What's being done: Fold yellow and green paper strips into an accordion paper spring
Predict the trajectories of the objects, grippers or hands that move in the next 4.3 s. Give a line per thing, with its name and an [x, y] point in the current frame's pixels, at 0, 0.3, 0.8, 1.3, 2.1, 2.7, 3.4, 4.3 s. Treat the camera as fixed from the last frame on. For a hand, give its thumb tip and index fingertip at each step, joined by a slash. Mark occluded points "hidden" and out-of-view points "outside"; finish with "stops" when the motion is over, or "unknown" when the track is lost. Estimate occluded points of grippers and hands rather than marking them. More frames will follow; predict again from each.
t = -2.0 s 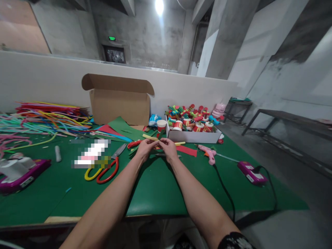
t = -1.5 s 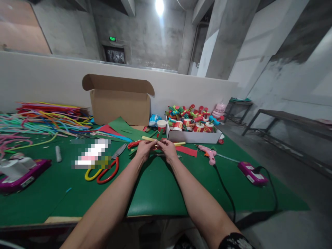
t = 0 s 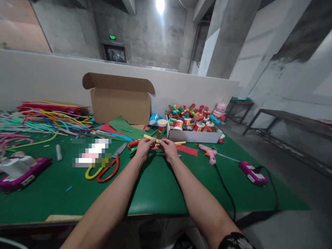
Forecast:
left hand: [158, 138]/[155, 140] [159, 139]/[157, 139] [158, 139]/[155, 140] [153, 135]/[149, 139] [152, 135]/[150, 138] [148, 131]/[149, 137] [153, 134]/[151, 140] [155, 137]/[153, 137]

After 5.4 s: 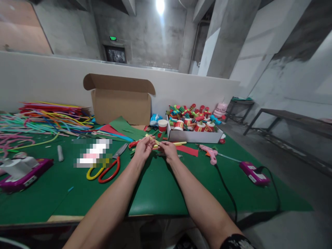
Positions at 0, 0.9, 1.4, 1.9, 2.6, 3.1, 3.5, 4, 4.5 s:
left hand: [149, 137]/[151, 135] [149, 134]/[150, 137] [147, 131]/[149, 138] [141, 130]/[145, 138] [152, 134]/[149, 138] [146, 131]/[147, 136] [162, 140]/[160, 141] [160, 141]/[158, 142] [162, 145]/[159, 147]
right hand: [157, 141]/[160, 142] [157, 142]/[158, 143] [155, 143]/[157, 143] [154, 144]/[156, 145] [158, 140]/[160, 142] [162, 138]/[164, 139] [159, 139]/[162, 141] [167, 134]/[168, 136] [164, 137]/[165, 137]

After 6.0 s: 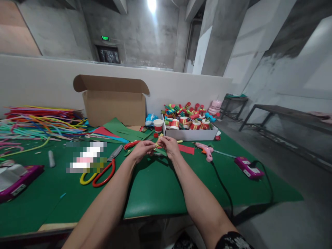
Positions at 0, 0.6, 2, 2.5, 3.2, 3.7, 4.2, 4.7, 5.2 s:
right hand: [159, 136]/[160, 137] [159, 135]/[160, 138] [168, 132]/[166, 135] [159, 139]/[160, 140] [162, 140]/[161, 136] [163, 136]/[164, 136] [163, 136]/[162, 136] [163, 135]/[162, 137] [161, 137]/[162, 140]

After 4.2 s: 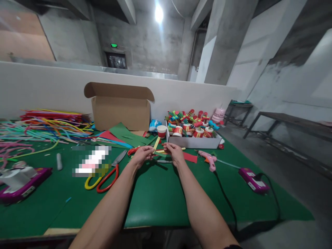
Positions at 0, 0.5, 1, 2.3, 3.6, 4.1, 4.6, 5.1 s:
yellow and green paper strips: [155, 148] [159, 150] [161, 153] stops
left hand: [157, 149]/[154, 151] [161, 151]/[158, 153] [162, 153]/[159, 156] stops
right hand: [166, 144]/[165, 144] [166, 142]/[165, 145] [164, 145]/[165, 147] [166, 143]/[165, 146] [165, 146]/[168, 150] [175, 139]/[173, 146] [165, 144]/[169, 151] [166, 143]/[167, 148]

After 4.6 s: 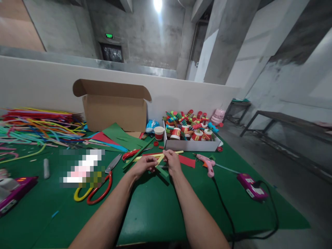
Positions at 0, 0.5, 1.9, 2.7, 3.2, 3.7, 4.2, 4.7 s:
yellow and green paper strips: [158, 163] [156, 161] [151, 151] [154, 152] [151, 154] stops
left hand: [160, 162]/[157, 164] [158, 161]/[155, 163] [153, 152]/[152, 151] [151, 149]/[150, 150] [154, 152]/[151, 156] stops
right hand: [162, 149]/[166, 156] [163, 149]/[164, 153] [151, 156]/[154, 155] [153, 153]/[154, 155] [154, 153]/[154, 156] [154, 153]/[154, 156] [151, 155]/[153, 156] [151, 156]/[152, 156]

